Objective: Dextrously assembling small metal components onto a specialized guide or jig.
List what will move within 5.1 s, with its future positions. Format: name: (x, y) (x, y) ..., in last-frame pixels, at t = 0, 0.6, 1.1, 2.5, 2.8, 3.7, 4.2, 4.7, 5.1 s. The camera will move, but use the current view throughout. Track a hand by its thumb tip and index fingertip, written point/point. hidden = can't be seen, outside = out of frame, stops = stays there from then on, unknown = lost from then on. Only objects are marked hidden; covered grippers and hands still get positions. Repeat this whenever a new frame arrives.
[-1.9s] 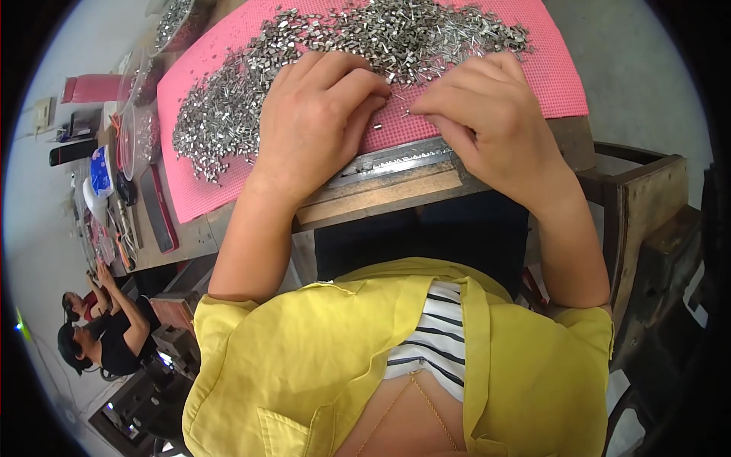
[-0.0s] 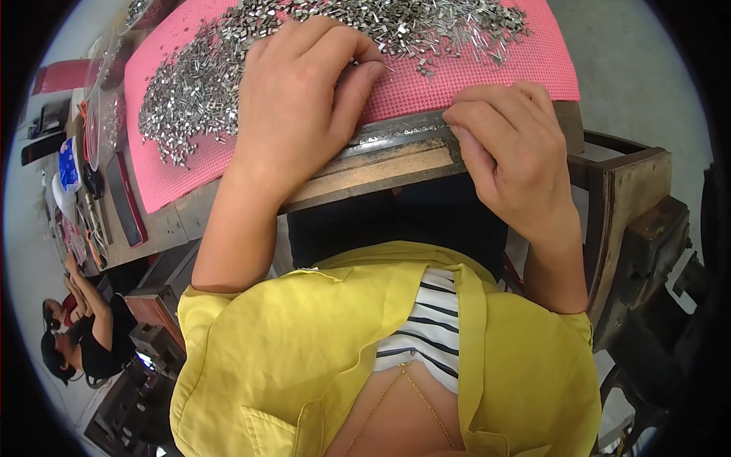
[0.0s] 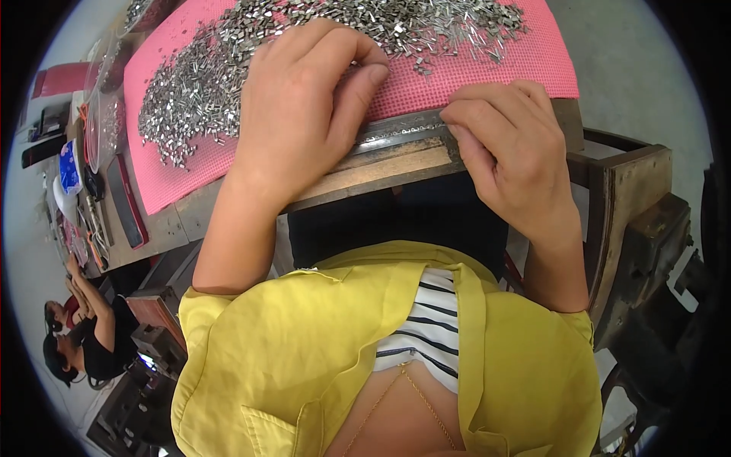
thin metal pin: (388, 69) (428, 123) (425, 122) (423, 122) hidden hidden hidden hidden hidden
left hand: (371, 74)/(368, 64) (412, 126)/(410, 119) (409, 122)/(408, 117) (406, 122)/(407, 118) (409, 129)/(417, 127) (419, 138)/(423, 123) outside outside unknown
right hand: (461, 131)/(461, 118) (489, 93)/(471, 73) (488, 94)/(467, 69) (487, 93)/(470, 79) (488, 93)/(471, 79) (510, 112)/(495, 100) (512, 120)/(500, 111) (509, 122)/(502, 118) (508, 118)/(498, 110)

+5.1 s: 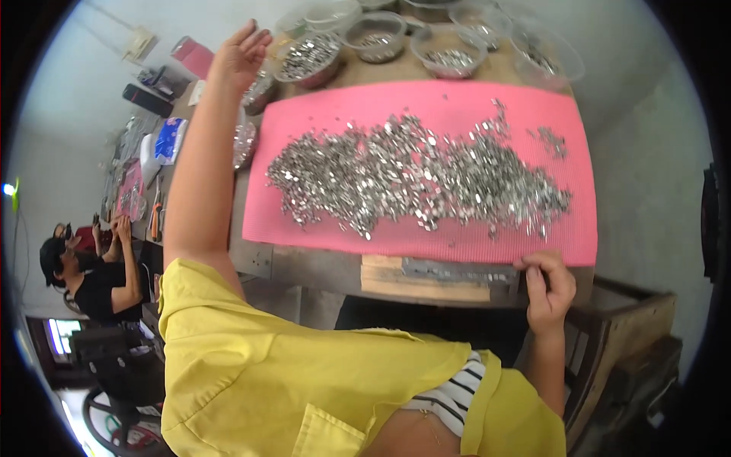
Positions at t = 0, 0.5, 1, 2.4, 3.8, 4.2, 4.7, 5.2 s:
left hand: (251, 24)/(255, 26) (311, 161)/(320, 136) (346, 234)/(349, 223) (380, 240)/(377, 235) (428, 263)/(432, 260) (422, 262)/(431, 257) (329, 227)/(331, 218) (350, 217)/(346, 211)
right hand: (531, 267)/(526, 261) (523, 252)/(518, 245) (504, 229)/(504, 231) (488, 269)/(493, 265) (491, 270)/(486, 261) (493, 266)/(486, 257) (457, 269)/(448, 258) (381, 261)/(381, 259)

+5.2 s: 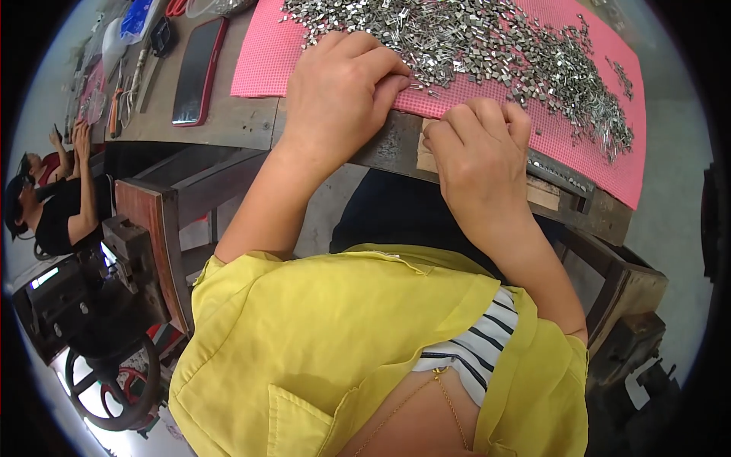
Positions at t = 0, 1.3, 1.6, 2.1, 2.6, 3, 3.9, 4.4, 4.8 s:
left hand: (399, 78)/(396, 69) (381, 85)/(384, 78) (435, 92)/(434, 85) (507, 148)/(511, 142) (510, 156)/(518, 152) (507, 157)/(522, 152) (388, 66)/(393, 58) (384, 76)/(383, 68) (380, 77)/(380, 70)
right hand: (435, 141)/(437, 138) (549, 147)/(552, 142) (548, 171)/(551, 166) (535, 172)/(545, 164) (532, 175)/(541, 162) (534, 175)/(544, 161) (500, 146)/(494, 124) (437, 85)/(428, 76) (438, 89)/(425, 77)

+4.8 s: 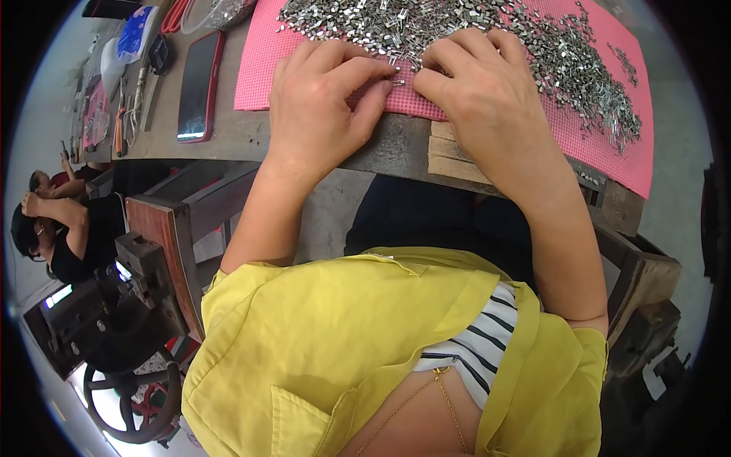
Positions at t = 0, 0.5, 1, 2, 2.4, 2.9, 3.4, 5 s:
left hand: (384, 83)/(383, 76) (393, 91)/(380, 79) (422, 107)/(410, 99) (422, 107)/(423, 102) (523, 151)/(528, 146) (525, 151)/(528, 149) (512, 167)/(532, 151) (453, 107)/(459, 98)
right hand: (443, 92)/(429, 80) (468, 85)/(459, 76) (576, 166)/(573, 158) (557, 172)/(560, 166) (567, 173)/(580, 152) (585, 161)/(596, 146) (595, 167)/(600, 151) (599, 152)/(602, 145)

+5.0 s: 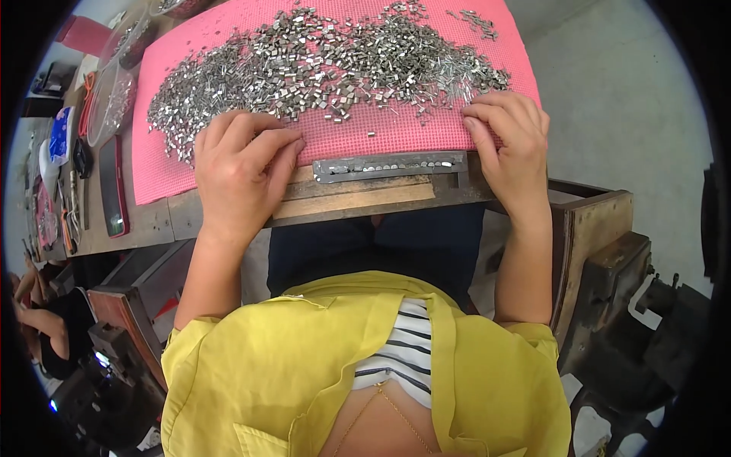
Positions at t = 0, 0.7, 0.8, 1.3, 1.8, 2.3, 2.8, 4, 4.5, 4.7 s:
left hand: (293, 144)/(292, 135) (298, 137)/(295, 132) (310, 138)/(308, 130) (369, 160)/(373, 153) (386, 162)/(389, 153) (379, 172)/(394, 159) (274, 128)/(278, 105) (206, 151)/(205, 146) (228, 159)/(218, 159) (228, 157)/(217, 152)
right hand: (470, 119)/(470, 111) (462, 147)/(463, 141) (451, 161)/(452, 156) (438, 164)/(442, 155) (431, 169)/(432, 155) (457, 161)/(458, 142) (485, 109)/(480, 97) (477, 129)/(476, 118) (468, 132)/(469, 126) (467, 127)/(469, 121)

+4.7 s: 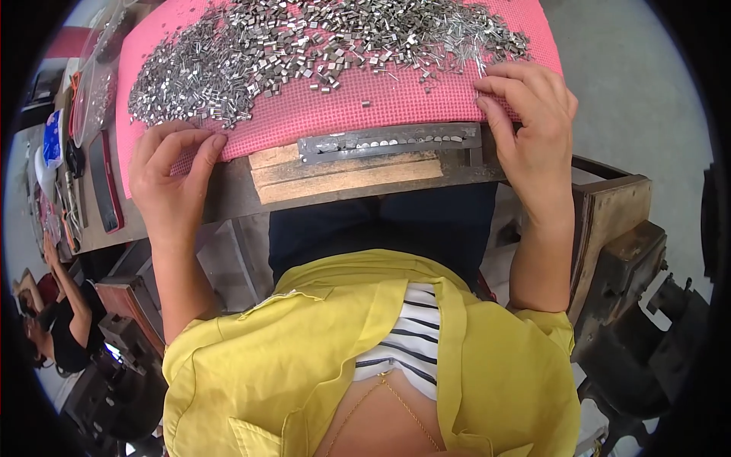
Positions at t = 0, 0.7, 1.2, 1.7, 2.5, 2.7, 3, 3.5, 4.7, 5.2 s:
thin metal pin: (476, 89) (481, 138) (450, 139) (437, 137) hidden hidden hidden hidden hidden hidden
left hand: (215, 140)/(202, 136) (202, 134)/(196, 132) (359, 140)/(359, 130) (380, 138)/(385, 131) (405, 156)/(414, 148) (383, 145)/(389, 127) (404, 96)/(418, 82) (433, 90)/(443, 79) (392, 134)/(399, 126) (392, 140)/(397, 135)
right hand: (484, 97)/(486, 91) (490, 137)/(488, 127) (456, 143)/(459, 131) (445, 144)/(447, 128) (482, 153)/(484, 135) (492, 115)/(496, 102) (513, 97)/(516, 91) (502, 89)/(506, 86) (446, 140)/(454, 134) (496, 115)/(502, 111)

